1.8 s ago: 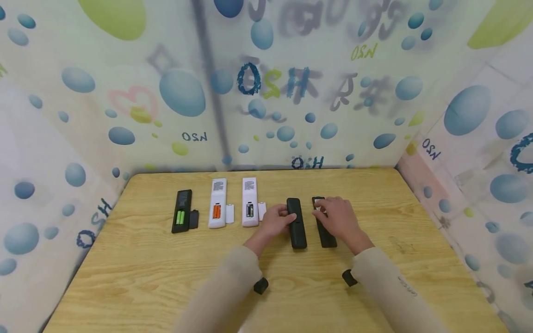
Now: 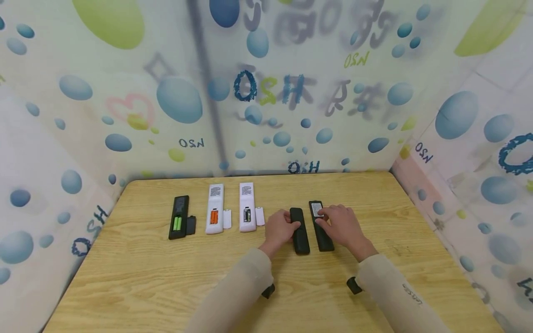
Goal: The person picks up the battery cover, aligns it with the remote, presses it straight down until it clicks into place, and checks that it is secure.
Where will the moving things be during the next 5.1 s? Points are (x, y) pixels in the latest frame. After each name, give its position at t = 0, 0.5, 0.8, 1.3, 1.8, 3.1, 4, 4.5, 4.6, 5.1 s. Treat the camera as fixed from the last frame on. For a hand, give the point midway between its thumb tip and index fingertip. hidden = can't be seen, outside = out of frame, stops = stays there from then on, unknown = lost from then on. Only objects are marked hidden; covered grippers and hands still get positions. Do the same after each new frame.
black remote control: (300, 231) (299, 231) (298, 231) (290, 212) stops
left hand: (291, 219) (289, 219) (288, 216) (267, 208) (241, 206) (239, 200) (241, 204) (242, 204) (241, 204) (240, 193)
right hand: (313, 218) (312, 219) (311, 218) (301, 218) (276, 218) (257, 215) (256, 216) (258, 211) (259, 212) (264, 208)

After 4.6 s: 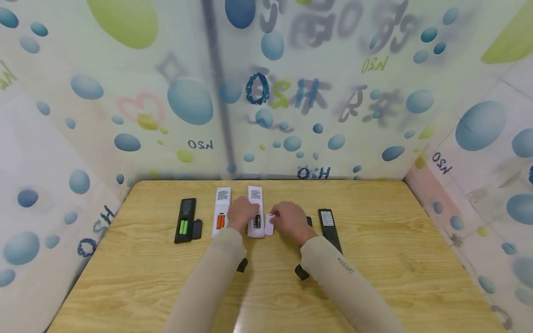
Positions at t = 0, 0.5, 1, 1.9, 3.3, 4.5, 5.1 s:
white remote with black batteries: (256, 212) (258, 207) (264, 212) (276, 224) stops
white battery cover: (269, 224) (274, 222) (282, 223) (296, 233) (282, 238) stops
left hand: (249, 209) (248, 198) (254, 200) (266, 212) (269, 213) stops
right hand: (266, 218) (272, 214) (280, 216) (293, 224) (278, 231) stops

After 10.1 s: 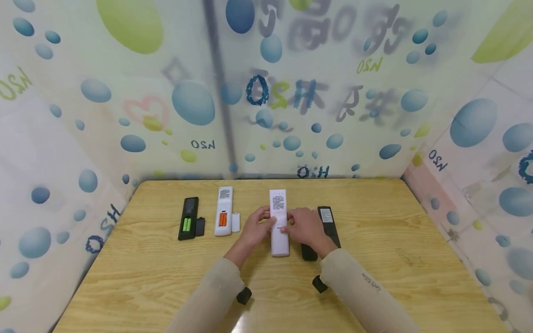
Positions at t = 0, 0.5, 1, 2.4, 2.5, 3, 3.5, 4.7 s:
white remote with black batteries: (279, 223) (279, 223) (281, 222) (287, 231) (287, 231) (287, 232) (286, 232) (282, 230)
left hand: (270, 212) (270, 212) (271, 212) (277, 220) (277, 221) (276, 221) (275, 222) (230, 209)
right hand: (280, 227) (279, 227) (281, 228) (306, 219) (307, 220) (306, 222) (303, 222) (269, 228)

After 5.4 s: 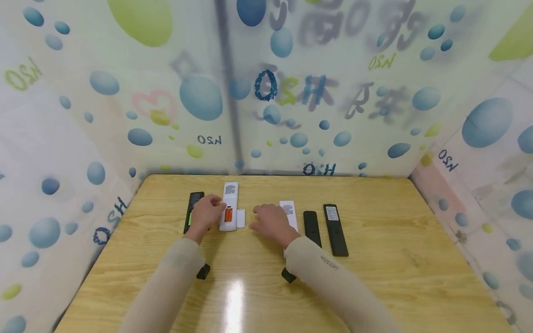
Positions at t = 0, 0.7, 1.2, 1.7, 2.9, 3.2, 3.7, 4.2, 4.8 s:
white remote with orange batteries: (229, 206) (229, 206) (230, 206) (231, 205) (246, 206) (258, 211) (267, 215) stops
white battery cover: (241, 218) (241, 218) (242, 219) (244, 221) (261, 221) (271, 223) (275, 226) (272, 229) (268, 231)
left hand: (218, 202) (221, 200) (225, 203) (226, 203) (238, 196) (250, 200) (259, 206) stops
right hand: (248, 220) (237, 217) (239, 220) (241, 221) (259, 214) (268, 215) (272, 219) (267, 224) (264, 225)

